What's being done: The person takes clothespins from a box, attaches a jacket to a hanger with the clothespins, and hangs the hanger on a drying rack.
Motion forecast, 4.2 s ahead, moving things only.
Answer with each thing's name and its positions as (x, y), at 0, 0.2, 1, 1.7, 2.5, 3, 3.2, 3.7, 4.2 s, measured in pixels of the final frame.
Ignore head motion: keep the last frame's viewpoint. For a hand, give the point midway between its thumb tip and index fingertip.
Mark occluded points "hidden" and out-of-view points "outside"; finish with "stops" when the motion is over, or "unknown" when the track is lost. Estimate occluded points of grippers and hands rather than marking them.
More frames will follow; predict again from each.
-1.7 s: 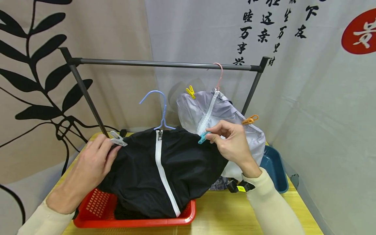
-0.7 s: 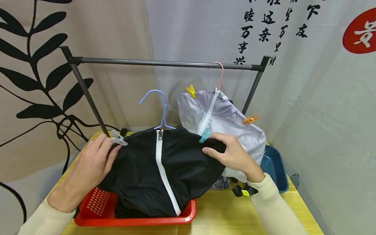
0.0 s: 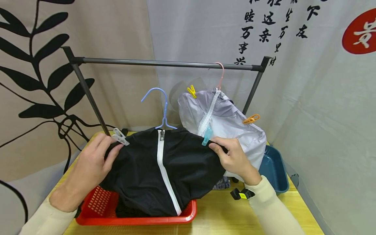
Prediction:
black jacket on blue hanger: (163, 168) (165, 167) (169, 162) (170, 161) stops
red plastic basket: (140, 197) (140, 197) (140, 197) (140, 197) (125, 189) stops
teal clothespin: (207, 136) (209, 136) (220, 130) (224, 129) stops
left hand: (117, 145) (116, 139) (105, 136) (98, 170) (86, 171) (82, 172) (82, 169) (107, 171) (124, 174)
right hand: (206, 147) (207, 146) (217, 140) (219, 140) stops

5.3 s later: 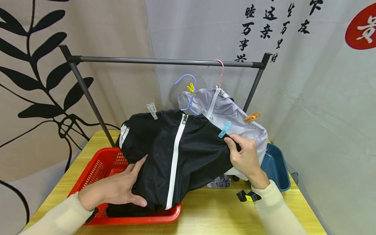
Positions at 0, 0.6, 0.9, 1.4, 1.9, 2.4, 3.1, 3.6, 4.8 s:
black jacket on blue hanger: (170, 159) (173, 163) (174, 164) (174, 165) (174, 166) (174, 167) (176, 155) (189, 141) (208, 135)
teal clothespin: (224, 129) (222, 132) (220, 134) (218, 136) (217, 137) (215, 138) (222, 132) (233, 124) (249, 119)
left hand: (144, 177) (147, 186) (146, 188) (148, 186) (146, 180) (144, 176) (140, 161) (155, 142) (174, 136)
right hand: (221, 140) (219, 143) (218, 144) (216, 146) (215, 147) (213, 149) (219, 141) (228, 134) (244, 129)

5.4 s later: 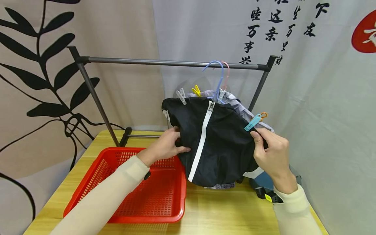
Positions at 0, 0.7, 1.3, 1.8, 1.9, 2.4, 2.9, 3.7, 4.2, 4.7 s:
black jacket on blue hanger: (213, 140) (214, 136) (211, 138) (209, 137) (208, 138) (208, 137) (205, 136) (198, 129) (192, 126) (191, 129)
teal clothespin: (253, 123) (253, 125) (248, 127) (247, 128) (246, 128) (245, 127) (242, 124) (229, 109) (220, 104) (216, 110)
left hand: (186, 145) (184, 140) (186, 154) (150, 126) (139, 120) (96, 106) (95, 101) stops
right hand: (248, 133) (248, 134) (244, 137) (242, 138) (242, 139) (241, 138) (239, 134) (225, 120) (216, 114) (214, 120)

